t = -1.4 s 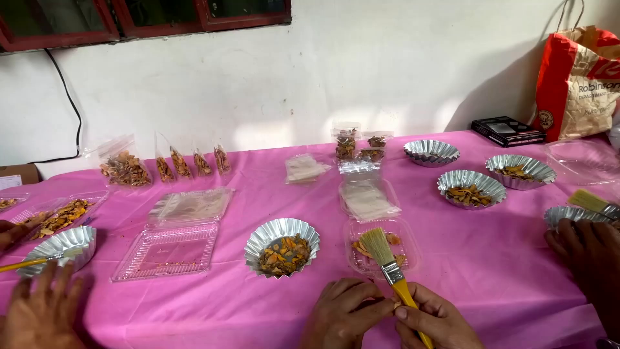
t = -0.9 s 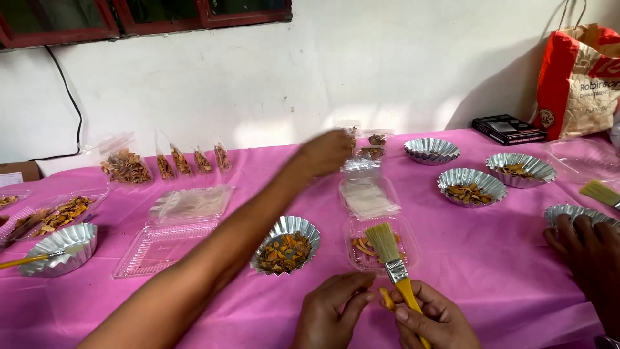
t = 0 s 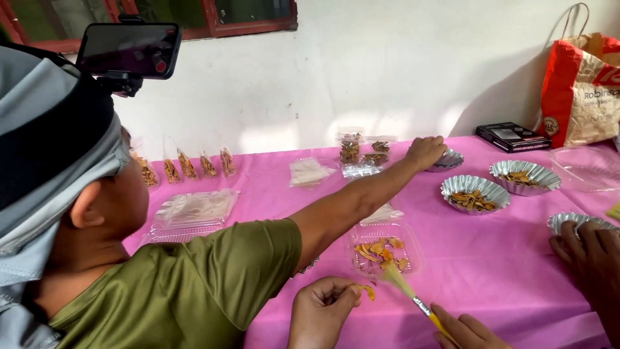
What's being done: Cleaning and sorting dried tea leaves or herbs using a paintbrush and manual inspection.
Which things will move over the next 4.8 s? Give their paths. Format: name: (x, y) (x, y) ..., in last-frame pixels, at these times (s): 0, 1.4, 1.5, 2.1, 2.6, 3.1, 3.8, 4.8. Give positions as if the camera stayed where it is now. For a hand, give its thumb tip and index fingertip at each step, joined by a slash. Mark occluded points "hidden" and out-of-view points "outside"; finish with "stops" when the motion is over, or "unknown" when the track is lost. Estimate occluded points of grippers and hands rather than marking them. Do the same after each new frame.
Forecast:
yellow-handled paintbrush: (422, 306) (451, 296) (443, 298) (449, 300) (397, 291) (408, 295) (393, 322) (400, 283)
broad dried orange herb slice: hidden hidden hidden hidden (343, 262) (356, 271) (362, 275) (394, 300)
left hand: (358, 289)/(362, 292) (288, 257)/(291, 247) (273, 262)/(276, 255) (271, 243)/(278, 244) (334, 260)/(337, 243) (343, 269)/(347, 245) (348, 273)/(352, 246) (397, 312)/(398, 284)
right hand: (441, 333)/(436, 301) (470, 332)/(461, 291) (464, 336)/(452, 293) (463, 332)/(455, 296) (410, 320)/(406, 288) (420, 328)/(421, 283) outside/(398, 309) (398, 312)/(408, 302)

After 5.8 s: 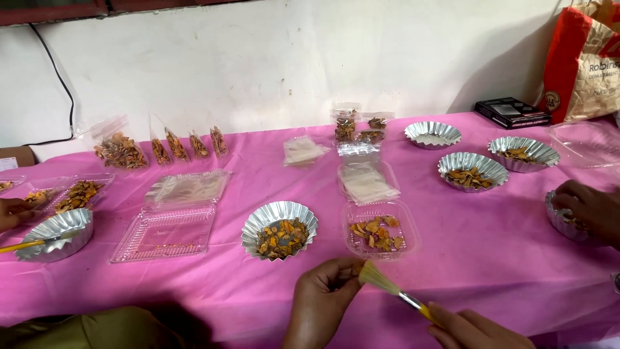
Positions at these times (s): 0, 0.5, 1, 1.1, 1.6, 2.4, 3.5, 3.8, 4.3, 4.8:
yellow-handled paintbrush: (410, 301) (423, 285) (468, 273) (465, 273) (461, 272) (455, 271) (366, 289) (367, 299) (404, 248) (413, 249)
dried orange herb slice: hidden hidden hidden hidden hidden hidden (337, 239) (343, 242) (388, 291) (389, 289)
left hand: (364, 278)/(368, 263) (363, 278)/(363, 260) (328, 221)/(337, 211) (300, 229)/(306, 222) (286, 241)/(298, 245) (294, 238)/(295, 240) (331, 245)/(333, 255) (337, 249)/(344, 244) (375, 283)/(378, 283) (386, 296)/(388, 283)
right hand: (434, 316)/(434, 314) (447, 317)/(442, 291) (487, 307)/(486, 282) (487, 311)/(485, 280) (479, 313)/(480, 280) (474, 308)/(473, 277) (386, 301)/(373, 280) (391, 313)/(376, 284) (399, 285)/(393, 291) (392, 291)/(392, 281)

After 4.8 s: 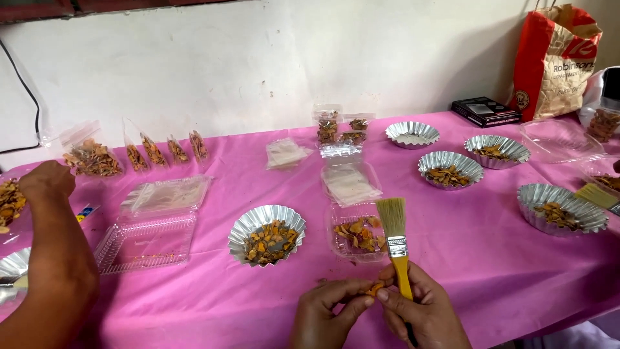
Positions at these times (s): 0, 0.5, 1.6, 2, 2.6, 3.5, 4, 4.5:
yellow-handled paintbrush: (397, 248) (379, 300) (454, 262) (430, 270) (427, 269) (363, 252) (382, 260) (388, 259)
dried orange herb slice: (375, 289) (342, 269) hidden hidden hidden hidden hidden hidden
dried orange herb slice: hidden hidden hidden hidden hidden (321, 248) (338, 269) (371, 289)
left hand: (373, 297)/(374, 284) (340, 276)/(344, 265) (340, 221)/(340, 229) (265, 257)/(274, 258) (257, 234)/(270, 222) (313, 252)/(317, 245) (330, 272)/(330, 243) (359, 297)/(360, 276)
right hand: (379, 291)/(378, 281) (397, 337)/(387, 293) (457, 292)/(463, 247) (438, 303)/(439, 259) (432, 306)/(427, 257) (376, 285)/(368, 244) (376, 293)/(369, 275) (372, 296)/(371, 290)

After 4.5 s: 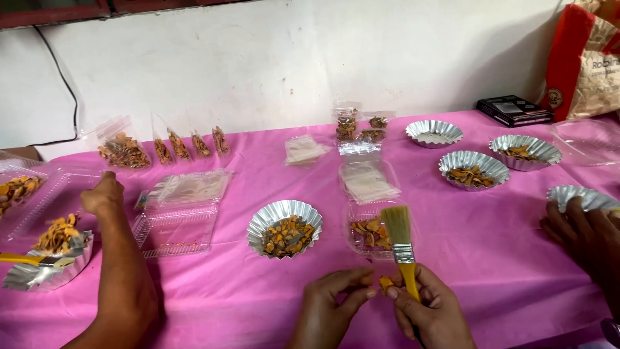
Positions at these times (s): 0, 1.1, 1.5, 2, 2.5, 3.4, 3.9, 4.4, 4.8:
yellow-handled paintbrush: (404, 255) (417, 283) (452, 272) (431, 277) (388, 277) (391, 286) (401, 299) (404, 284) (394, 289)
dried orange herb slice: (386, 284) (360, 267) hidden hidden hidden hidden hidden hidden hidden
small dried orange herb slice: hidden hidden hidden hidden (304, 231) (345, 272) stops
left hand: (374, 291)/(375, 271) (354, 265)/(361, 263) (336, 229)/(344, 237) (276, 246)/(279, 246) (304, 233)/(307, 231) (340, 271)/(344, 271) (338, 272)/(343, 253) (336, 268)/(348, 247) (337, 267)/(341, 243)
right hand: (387, 291)/(386, 285) (424, 313)/(422, 283) (457, 299)/(455, 276) (439, 301)/(440, 277) (399, 303)/(391, 274) (409, 311)/(398, 275) (422, 327)/(407, 287) (424, 310)/(411, 275) (411, 311)/(399, 277)

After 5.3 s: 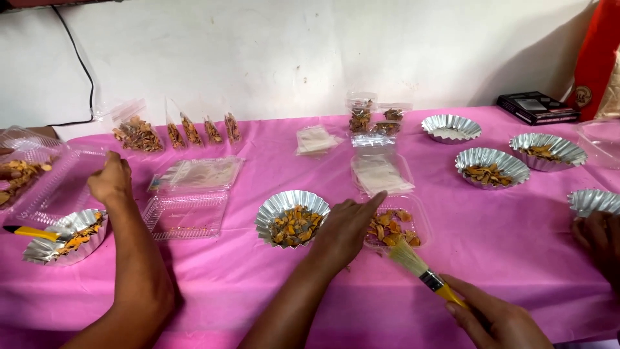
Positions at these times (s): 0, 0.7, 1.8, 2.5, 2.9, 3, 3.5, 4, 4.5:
yellow-handled paintbrush: (432, 280) (428, 284) (399, 283) (389, 281) (384, 301) (404, 272) (411, 261) (409, 274) (404, 274)
long dried orange herb slice: hidden hidden hidden (355, 246) (356, 251) (355, 251) (375, 267) (397, 284) (394, 281)
left hand: (362, 223)/(381, 196) (291, 237)/(296, 238) (286, 214)/(290, 217) (349, 246)/(357, 241) (353, 249)/(359, 241) (352, 247)/(359, 241) (402, 290)/(406, 292) (393, 287)/(399, 278) (396, 286)/(398, 280)
right hand: (451, 307)/(438, 273) (448, 311)/(434, 276) (416, 307)/(403, 278) (407, 303)/(397, 273) (403, 315)/(387, 284) (422, 301)/(416, 267) (406, 297)/(403, 294) (399, 303)/(403, 288) (401, 301)/(402, 282)

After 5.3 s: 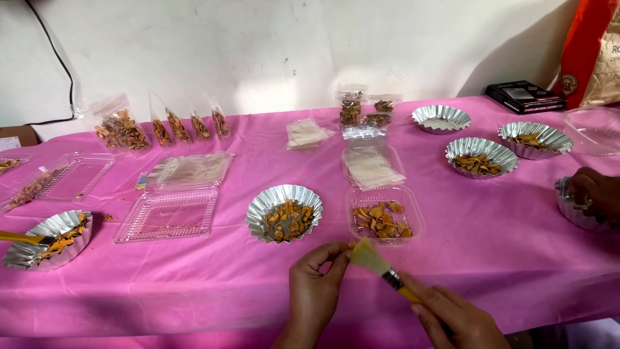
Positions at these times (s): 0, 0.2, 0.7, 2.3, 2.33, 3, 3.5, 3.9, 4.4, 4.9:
yellow-handled paintbrush: (393, 279) (396, 276) (408, 271) (451, 271) (449, 270) (456, 271) (392, 286) (398, 273) (403, 258) (448, 249)
small dried orange herb chip: hidden hidden hidden hidden hidden hidden hidden (337, 255) (348, 247) (385, 203)
left hand: (350, 254)/(355, 249) (353, 256)/(359, 252) (347, 252)/(348, 246) (332, 289)/(335, 315) (348, 323)/(345, 347) unknown
right hand: (415, 311)/(404, 273) (418, 307)/(405, 273) (427, 299)/(420, 266) (442, 294)/(447, 279) (442, 294)/(446, 277) (453, 293)/(453, 273) (403, 304)/(394, 282) (409, 294)/(401, 273) (421, 282)/(406, 257) (464, 274)/(458, 251)

